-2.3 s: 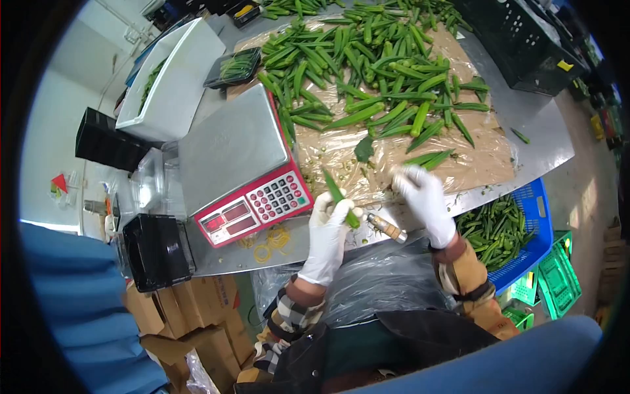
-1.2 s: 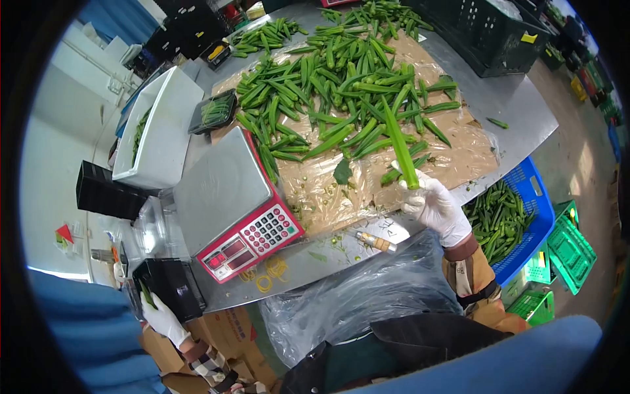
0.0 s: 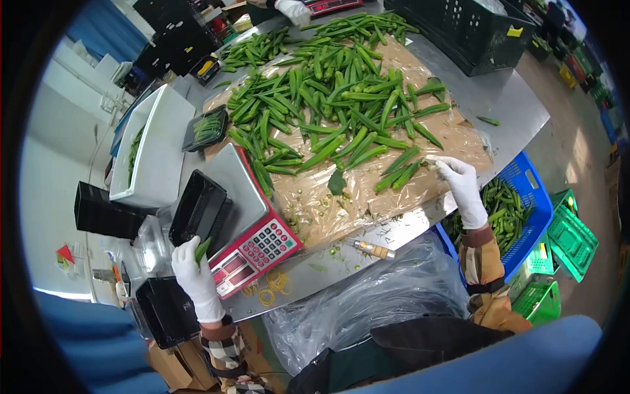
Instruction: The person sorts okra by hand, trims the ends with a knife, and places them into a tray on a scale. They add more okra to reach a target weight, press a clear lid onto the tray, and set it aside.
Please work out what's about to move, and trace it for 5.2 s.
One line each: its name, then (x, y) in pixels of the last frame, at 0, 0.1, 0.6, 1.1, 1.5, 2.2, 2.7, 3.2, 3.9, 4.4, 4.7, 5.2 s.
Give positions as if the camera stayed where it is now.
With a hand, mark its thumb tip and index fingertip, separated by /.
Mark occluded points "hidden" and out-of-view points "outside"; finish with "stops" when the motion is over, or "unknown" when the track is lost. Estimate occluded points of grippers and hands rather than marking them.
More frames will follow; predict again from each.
bunch of okra: (202, 250) (199, 263) (327, 236) (342, 232) (333, 240) (334, 243) (341, 244) (325, 247) (315, 250) (312, 251) (317, 250) (319, 249)
okra pod: (401, 161) (401, 161) (408, 145) (347, 227) hidden hidden hidden hidden hidden hidden hidden hidden
okra pod: (389, 180) (389, 180) (389, 180) (389, 180) (381, 182) (339, 236) hidden hidden hidden hidden hidden hidden
okra pod: (407, 175) (407, 175) (407, 175) (407, 175) (407, 175) (407, 175) (382, 188) hidden hidden hidden hidden hidden
okra pod: (323, 153) (323, 153) (323, 153) (323, 153) (323, 153) (323, 153) (323, 153) (323, 153) (330, 177) hidden hidden hidden
okra pod: (368, 156) (368, 156) (368, 156) (368, 156) (368, 156) (368, 156) (368, 156) (368, 156) (368, 156) (364, 158) (370, 173) (357, 190)
left hand: (201, 252)/(197, 240) (209, 253)/(204, 245) (347, 236)/(350, 231) (352, 227)/(354, 217) (346, 236)/(346, 227) (337, 236)/(338, 226) (350, 238)/(349, 228) (333, 241)/(327, 227) (317, 242)/(317, 227) (319, 248)/(317, 232) (324, 245)/(323, 232) (329, 246)/(327, 233)
right hand: (439, 163)/(431, 160) (430, 160)/(426, 150) (420, 160)/(411, 166) (379, 238)/(373, 245) (385, 186)/(378, 175) (377, 222)/(372, 208) (394, 206)/(386, 192) (358, 227)/(359, 223) (365, 179)/(350, 189) (376, 158)/(371, 148) (389, 162)/(387, 152) (377, 200)/(377, 190)

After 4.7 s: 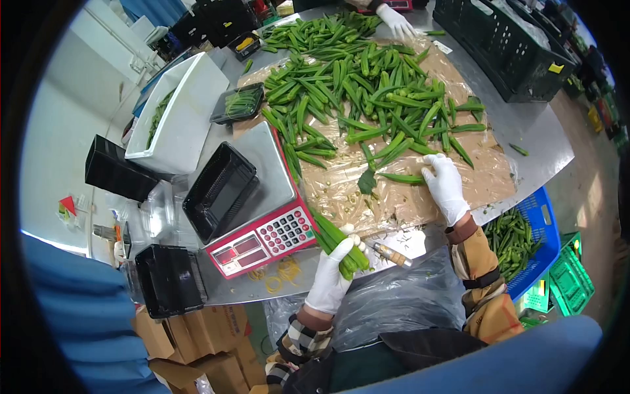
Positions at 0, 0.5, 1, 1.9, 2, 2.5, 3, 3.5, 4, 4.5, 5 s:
long okra pod: (423, 149) (423, 149) (423, 149) (423, 149) (423, 149) (423, 149) (423, 149) (426, 157) (427, 168) (421, 175) (356, 226)
okra pod: (402, 178) (388, 192) (346, 236) hidden hidden hidden hidden hidden hidden hidden hidden
okra pod: hidden hidden hidden (409, 129) (408, 128) (419, 156) (351, 236) hidden hidden hidden hidden
left hand: (350, 242)/(349, 228) (355, 244)/(354, 230) (343, 247)/(345, 233) (342, 243)/(352, 222) (345, 246)/(354, 224) (354, 242)/(356, 222) (359, 244)/(357, 229) (353, 247)/(355, 235) (353, 251)/(362, 234) (352, 251)/(360, 233) (342, 249)/(359, 224)
right hand: (423, 171)/(423, 161) (407, 206)/(408, 196) (446, 118)/(440, 105) (418, 144)/(418, 132) (420, 140)/(418, 127) (440, 166)/(420, 168) (372, 253)/(367, 241) (439, 165)/(437, 160) (455, 186)/(437, 184) (449, 195)/(430, 191) (379, 262)/(371, 243)

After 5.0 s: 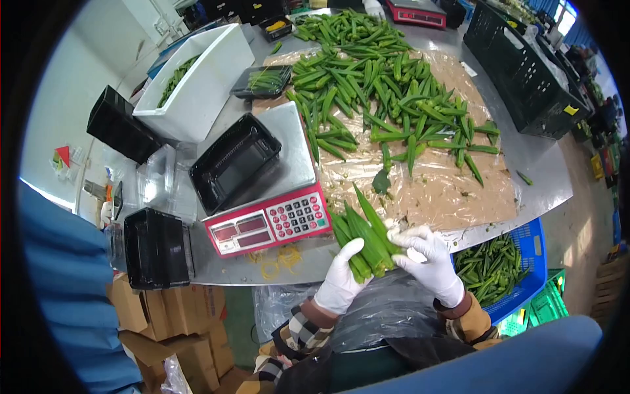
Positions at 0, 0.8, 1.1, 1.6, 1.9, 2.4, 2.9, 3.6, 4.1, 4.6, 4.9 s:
bunch of okra: (362, 239) (354, 236) (357, 237) (354, 233) (351, 233) (354, 231) (361, 241) (356, 248) (359, 247) (274, 207) (197, 155)
okra pod: (411, 153) (422, 148) (411, 182) (364, 217) hidden hidden hidden hidden hidden hidden hidden
okra pod: hidden (408, 149) (408, 149) (408, 153) (424, 160) (413, 183) (366, 229) hidden hidden hidden hidden
okra pod: hidden (389, 136) (389, 136) (389, 136) (389, 136) (389, 136) (389, 136) (408, 146) (420, 154) (437, 164) (435, 173)
left hand: (362, 240)/(378, 219) (348, 240)/(363, 216) (353, 238)/(369, 210) (338, 238)/(358, 213) (338, 236)/(354, 214) (351, 233)/(360, 213) (353, 247)/(366, 228) (349, 252)/(364, 232) (354, 250)/(369, 232) (245, 218)/(278, 178) (193, 159)/(200, 139)
right hand: (396, 259)/(393, 238) (425, 167)/(417, 166) (420, 195)/(406, 191) (422, 159)/(422, 146) (433, 170)/(431, 171) (432, 196)/(421, 189) (389, 233)/(384, 224) (398, 148)/(406, 139) (422, 167)/(432, 158) (445, 188)/(442, 184) (444, 201)/(441, 194)

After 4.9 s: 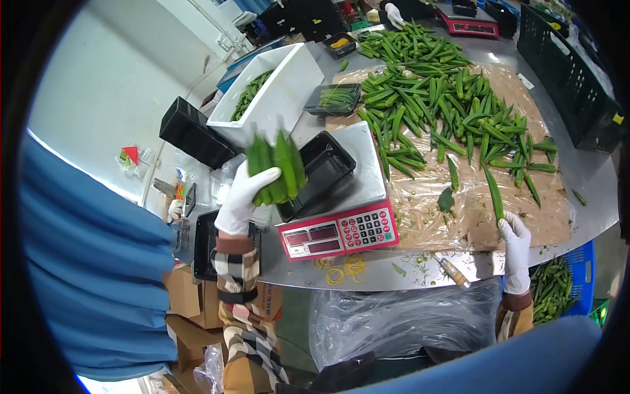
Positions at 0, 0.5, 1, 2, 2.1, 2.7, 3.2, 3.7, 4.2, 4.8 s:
knife with wooden handle: (443, 264) (444, 265) (445, 266) (444, 251) (444, 252) (464, 259) (432, 265) (421, 267) (426, 261) (439, 264)
bunch of okra: (277, 167) (313, 174) stops
okra pod: (494, 193) (430, 233) (386, 244) (416, 252) (418, 251) (410, 245) (296, 169) hidden hidden hidden
left hand: (276, 172)/(281, 154) (406, 248)/(408, 223) (394, 241)/(399, 231) (409, 249)/(416, 244) (410, 249)/(416, 243) (391, 244)/(410, 236) (308, 177)/(296, 165) (302, 158)/(297, 142) (314, 171)/(302, 151) (427, 263)/(426, 237)
right hand: (501, 222)/(499, 214) (443, 259)/(441, 245) (456, 286)/(462, 268) (453, 281)/(460, 258) (453, 283)/(461, 260) (462, 277)/(463, 264) (449, 281)/(448, 260) (440, 282)/(437, 264) (452, 264)/(452, 252) (483, 162)/(488, 167)

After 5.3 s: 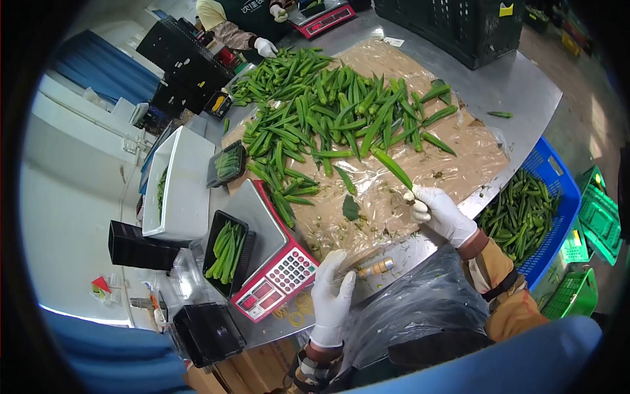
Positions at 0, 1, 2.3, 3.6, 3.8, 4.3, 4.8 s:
knife with wooden handle: (366, 272) (361, 280) (374, 263) (361, 274) (365, 288) (353, 284) (356, 286)
okra pod: (393, 168) (312, 253) (323, 274) hidden hidden hidden hidden
left hand: (354, 275)/(342, 257) (308, 248)/(314, 242) (314, 270)/(323, 264) (185, 281)/(180, 273) (183, 290)/(177, 282) (197, 275)/(190, 267) (215, 268)/(211, 268)
right hand: (414, 186)/(408, 198) (377, 285)/(371, 269) (378, 270)/(377, 253) (380, 288)/(372, 272) (386, 293)/(368, 279) (370, 281)/(359, 272) (381, 246)/(369, 237)

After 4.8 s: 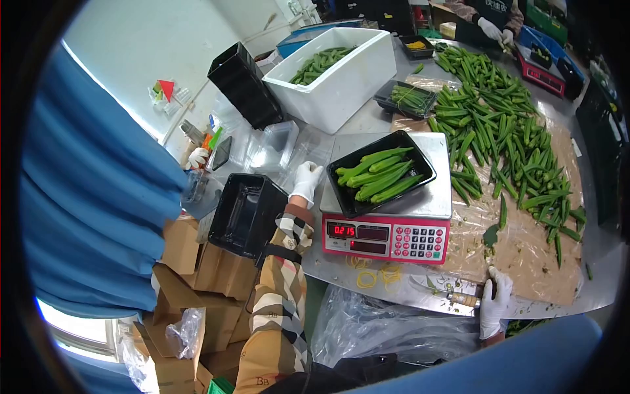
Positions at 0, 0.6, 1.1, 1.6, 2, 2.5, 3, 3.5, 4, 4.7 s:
clear plastic lid: (309, 153) (307, 158) (243, 93) (392, 236) (354, 248) (389, 245) (404, 239) (388, 239) (400, 240) (346, 166)
left hand: (318, 168)/(313, 164) (316, 169)/(316, 172) (237, 139)/(245, 144) (358, 238)/(370, 227) (334, 229)/(327, 215) (351, 189)/(349, 174) (343, 176)/(332, 179) (344, 177)/(350, 162) (307, 157)/(312, 149) (346, 179)/(325, 153)
right hand: (491, 284)/(493, 271) (490, 283)/(492, 272) (493, 284)/(501, 270) (459, 241)/(471, 201) (458, 218)/(461, 198) (458, 221)/(457, 209) (471, 220)/(469, 208) (457, 216)/(455, 205) (466, 219)/(463, 209) (407, 138)/(407, 125)

